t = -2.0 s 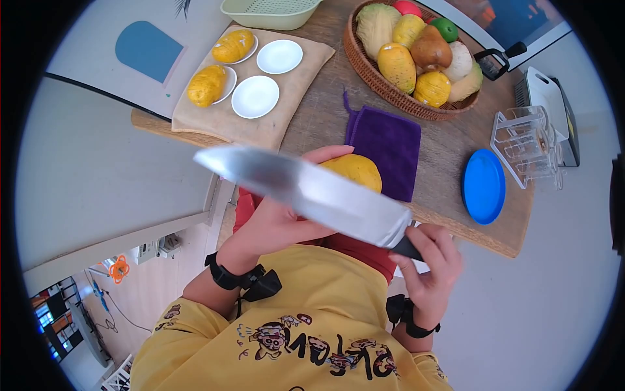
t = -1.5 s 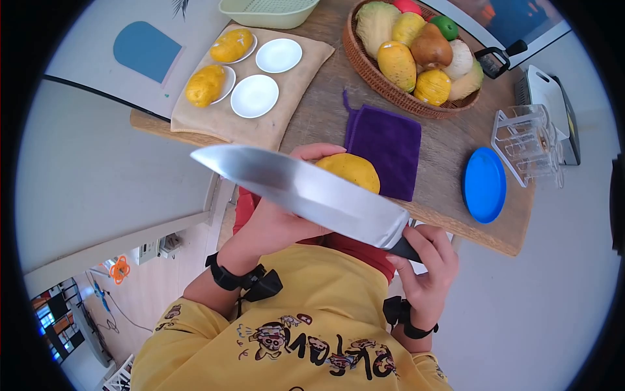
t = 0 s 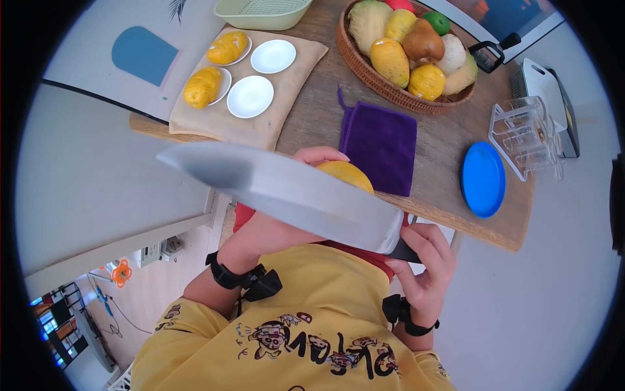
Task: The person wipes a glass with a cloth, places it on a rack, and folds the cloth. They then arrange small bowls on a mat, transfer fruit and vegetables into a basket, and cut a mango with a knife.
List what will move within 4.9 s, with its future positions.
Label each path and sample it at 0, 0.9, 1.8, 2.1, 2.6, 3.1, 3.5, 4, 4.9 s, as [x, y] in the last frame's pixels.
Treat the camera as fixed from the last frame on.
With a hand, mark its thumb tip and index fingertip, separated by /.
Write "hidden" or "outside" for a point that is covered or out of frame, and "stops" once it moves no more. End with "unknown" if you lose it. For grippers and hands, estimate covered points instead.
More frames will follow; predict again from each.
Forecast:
large kitchen knife with black handle: [303, 196] [306, 194] [284, 225] [274, 247] [279, 210] [319, 174] [326, 164] [363, 148] [343, 161]
smooth yellow mango: [339, 186] [324, 198] [300, 227] [303, 231] [303, 202] [294, 202] [308, 191] [339, 174] [331, 179]
left hand: [341, 237]/[340, 159] [325, 229]/[322, 166] [315, 271]/[302, 184] [317, 276]/[310, 182] [317, 257]/[307, 170] [313, 242]/[309, 158] [330, 230]/[324, 155] [352, 215]/[341, 141] [345, 212]/[338, 148]
right hand: [383, 257]/[403, 230] [376, 258]/[395, 234] [361, 284]/[378, 265] [354, 296]/[370, 275] [357, 270]/[375, 245] [372, 253]/[393, 229] [379, 238]/[398, 213] [400, 226]/[420, 204] [395, 232]/[415, 207]

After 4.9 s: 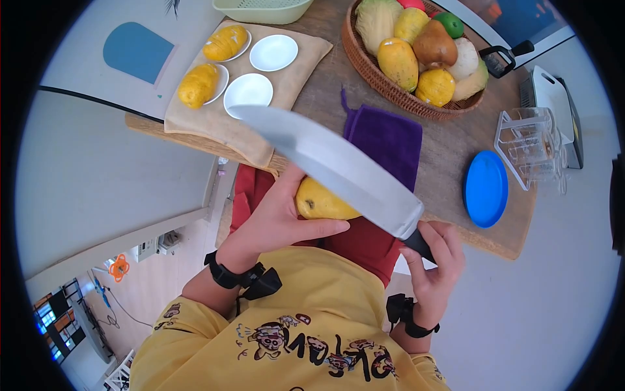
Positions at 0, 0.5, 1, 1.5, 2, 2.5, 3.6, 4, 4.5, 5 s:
large kitchen knife with black handle: [344, 172] [301, 204] [356, 169] [408, 165] [406, 170] [436, 187] [459, 194] [456, 191] [457, 195] [427, 169]
smooth yellow mango: [330, 195] [342, 187] [320, 187] [241, 82] [246, 86] stops
scored yellow mango: [411, 25] [411, 25] [411, 25] [411, 25] [411, 25] [411, 25] [412, 21] [412, 20] outside [387, 133]
left hand: [344, 229]/[339, 160] [335, 210]/[337, 160] [325, 213]/[318, 147] [257, 94]/[234, 64] [259, 92]/[240, 59] [381, 55]/[385, 27] [403, 39]/[420, 12] [417, 18]/[409, 1] [420, 1]/outside [383, 119]/[389, 101]
right hand: [394, 248]/[416, 225] [382, 258]/[403, 232] [394, 247]/[413, 226] [424, 245]/[441, 232] [424, 244]/[442, 230] [439, 258]/[456, 247] [457, 258]/[471, 249] [454, 255]/[469, 246] [454, 259]/[469, 250] [438, 251]/[455, 240]

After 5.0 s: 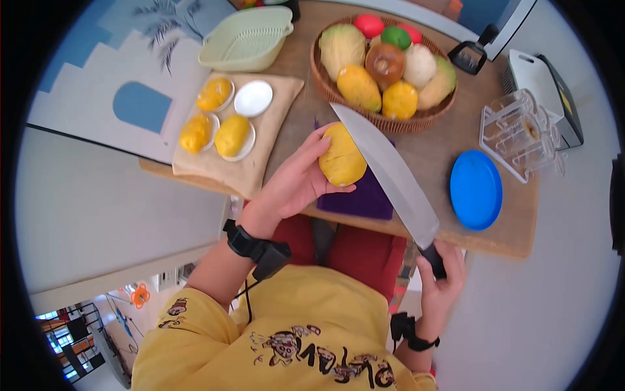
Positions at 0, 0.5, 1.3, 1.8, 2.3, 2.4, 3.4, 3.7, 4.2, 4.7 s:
large kitchen knife with black handle: [393, 181] [307, 212] [288, 232] [312, 217] [319, 193] [321, 190] [279, 231] [317, 197] [312, 206] [279, 237]
scored yellow mango: [342, 154] [325, 189] [317, 210] [308, 218] [292, 229] [295, 225] [304, 215] [293, 228] [292, 231] [302, 212]
left hand: [330, 143]/[343, 126] [327, 236]/[316, 154] [319, 254]/[315, 182] [313, 255]/[318, 191] [294, 254]/[305, 191] [293, 248]/[305, 192] [306, 262]/[303, 190] [301, 260]/[297, 189] [304, 262]/[297, 189] [307, 262]/[299, 184]
right hand: [415, 258]/[432, 246] [363, 265]/[377, 245] [360, 279]/[373, 257] [362, 274]/[379, 252] [362, 265]/[379, 244] [365, 262]/[382, 242] [350, 278]/[364, 255] [362, 269]/[380, 247] [360, 270]/[376, 248] [349, 279]/[360, 256]

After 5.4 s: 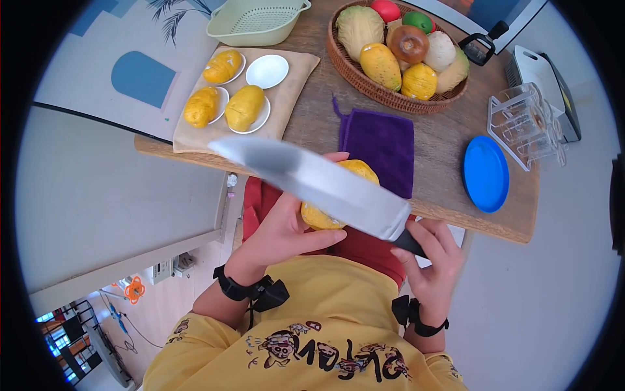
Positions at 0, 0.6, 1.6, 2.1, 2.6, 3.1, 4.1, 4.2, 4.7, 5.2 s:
large kitchen knife with black handle: [325, 189] [317, 194] [352, 163] [350, 162] [345, 167] [343, 177] [302, 212] [307, 204] [321, 189] [327, 182]
scored yellow mango: [339, 195] [336, 197] [334, 202] [334, 202] [330, 201] [332, 207] [342, 191] [340, 195] [331, 197] [326, 202]
left hand: [344, 238]/[342, 158] [343, 238]/[344, 166] [341, 242]/[340, 169] [339, 238]/[336, 166] [338, 240]/[332, 165] [345, 242]/[339, 165] [343, 241]/[340, 167] stops

